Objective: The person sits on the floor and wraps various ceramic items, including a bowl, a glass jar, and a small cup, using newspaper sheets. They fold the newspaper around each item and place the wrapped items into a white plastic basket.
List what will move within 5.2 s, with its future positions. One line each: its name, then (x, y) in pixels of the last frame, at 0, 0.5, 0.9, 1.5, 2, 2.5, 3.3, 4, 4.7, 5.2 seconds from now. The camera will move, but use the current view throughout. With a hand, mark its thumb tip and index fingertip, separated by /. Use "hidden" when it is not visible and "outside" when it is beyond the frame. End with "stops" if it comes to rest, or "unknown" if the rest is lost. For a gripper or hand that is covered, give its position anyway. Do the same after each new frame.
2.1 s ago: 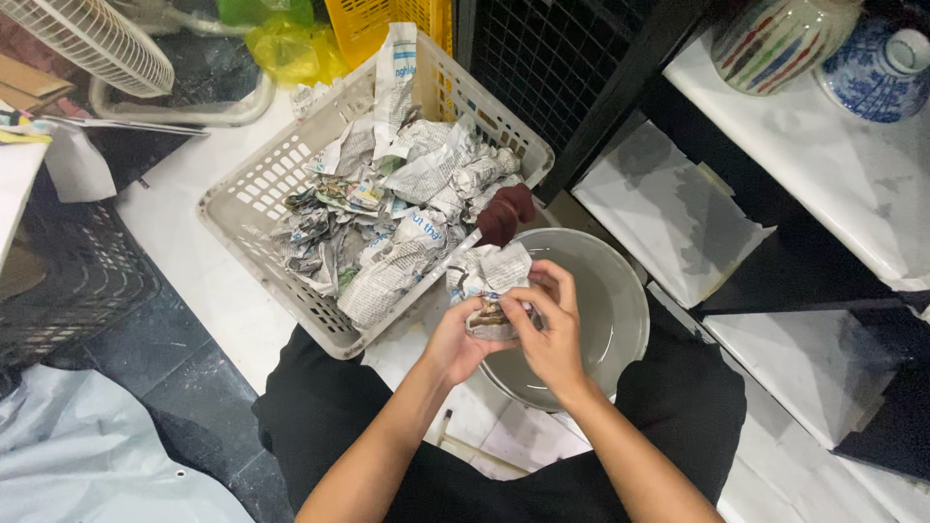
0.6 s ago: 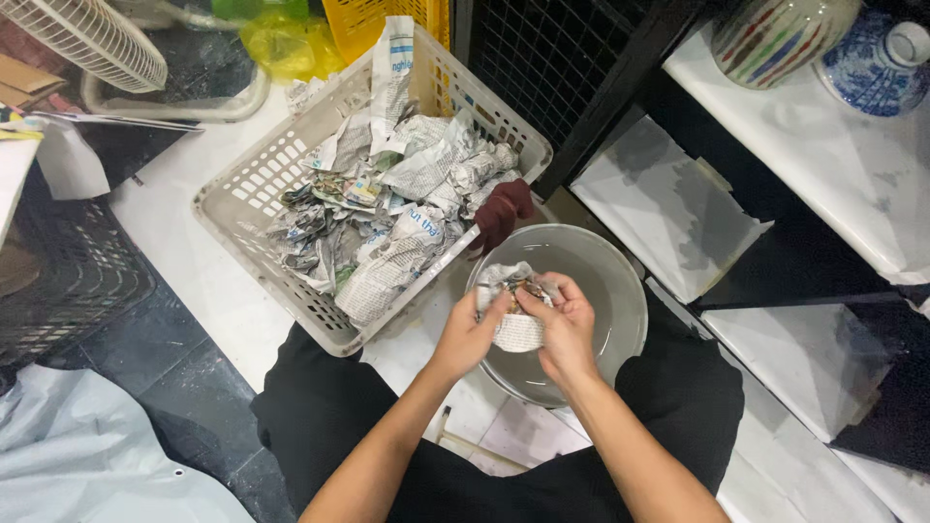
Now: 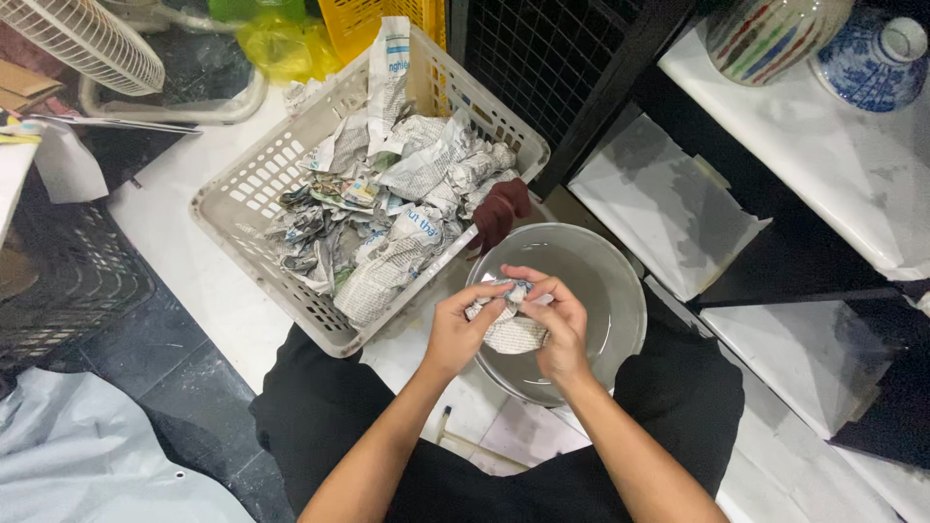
small newspaper-wrapped ceramic item: (509, 315) (504, 319) (491, 323) (493, 308) (498, 310) (477, 264) hidden hidden hidden hidden
crumpled newspaper sheet: hidden hidden hidden hidden hidden hidden hidden hidden (344, 181) (424, 176)
left hand: (501, 306)/(509, 289) (476, 292)/(477, 259) (503, 307)/(511, 281) (497, 294)/(505, 270) (476, 283)/(499, 269) (456, 247)/(462, 222) (346, 222)/(344, 209) (329, 262)/(331, 257) (329, 202)/(314, 163) (402, 221)/(391, 183)
right hand: (527, 307)/(529, 301) (515, 292)/(503, 270) (511, 304)/(496, 266) (511, 294)/(512, 266) (512, 297)/(508, 281) (481, 253)/(483, 242) (452, 197)/(461, 174) (399, 211)/(393, 188) (376, 209)/(367, 192) (467, 201)/(451, 183)

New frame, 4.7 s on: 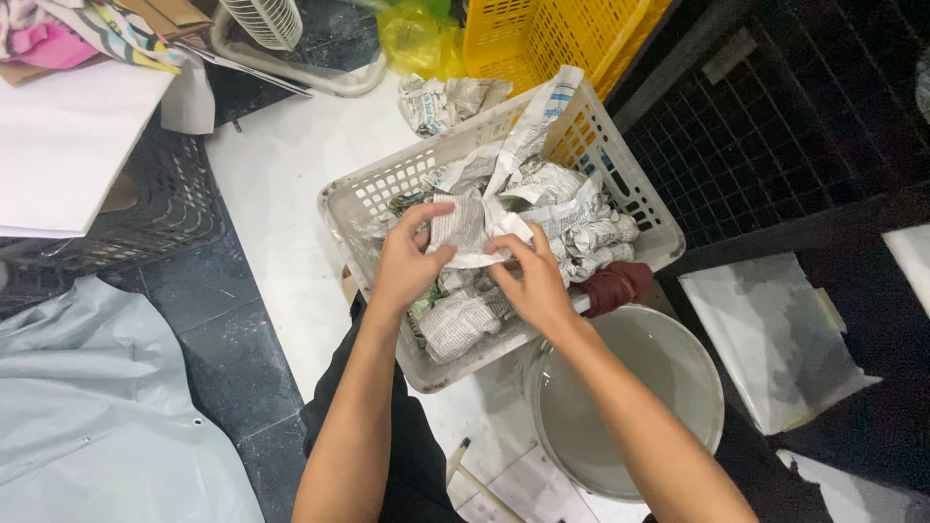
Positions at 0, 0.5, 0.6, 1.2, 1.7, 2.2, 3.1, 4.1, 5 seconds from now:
crumpled newspaper sheet: (474, 231) (569, 262) (599, 288) (641, 363) (625, 364) (618, 399) (631, 441) (791, 458) (910, 432)
left hand: (454, 248)/(451, 205) (531, 300)/(531, 256) (554, 317)/(546, 299) (599, 404)/(585, 393) (576, 380)/(575, 372) (552, 398)/(557, 376) (522, 426)/(550, 436) (720, 504)/(730, 411) (857, 492)/(863, 400)
right hand: (495, 266)/(493, 247) (607, 302)/(594, 276) (630, 309)/(626, 288) (652, 368)/(662, 350) (680, 375)/(680, 360) (673, 445)/(656, 410) (679, 508)/(666, 486) (825, 501)/(847, 480) outside

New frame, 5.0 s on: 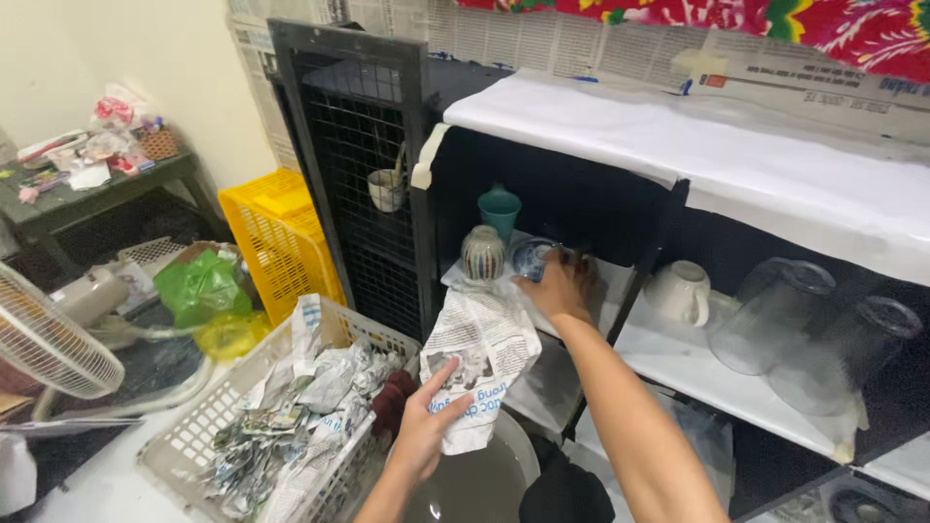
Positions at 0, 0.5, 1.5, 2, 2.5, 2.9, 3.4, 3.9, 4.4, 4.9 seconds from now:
crumpled newspaper sheet: (478, 360) (490, 367) (364, 511) outside outside outside outside (409, 509) outside outside
blue and white porcelain bowl: (535, 259) (537, 260) outside outside outside outside outside outside outside outside
left hand: (471, 401)/(463, 360) (482, 406)/(473, 365) outside outside outside outside outside outside outside outside
right hand: (513, 281)/(547, 253) (516, 278)/(554, 246) outside/(407, 508) outside/(398, 522) outside outside outside outside/(426, 522) outside outside

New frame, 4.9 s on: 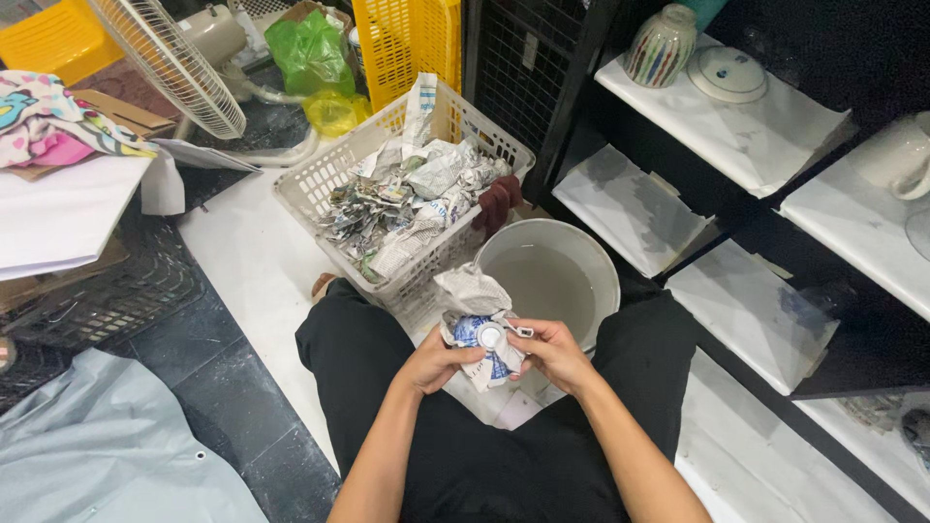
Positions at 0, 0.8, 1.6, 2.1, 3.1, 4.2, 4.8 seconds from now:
crumpled newspaper sheet: (477, 317) (496, 339) (495, 327) (500, 337) (494, 339) (494, 350) (482, 317)
blue and white porcelain bowl: (485, 341) (503, 353) hidden hidden hidden hidden hidden
left hand: (480, 351)/(485, 320) (496, 351)/(496, 324) (492, 334)/(491, 314) (499, 349)/(496, 322) (493, 337)/(488, 313) (485, 318)/(495, 320) (471, 287)/(473, 285)
right hand: (513, 337)/(501, 324) (518, 333)/(511, 324) (508, 333)/(509, 312) (520, 324)/(514, 313) (510, 326)/(519, 313) (501, 322)/(496, 307) (496, 297)/(493, 275)

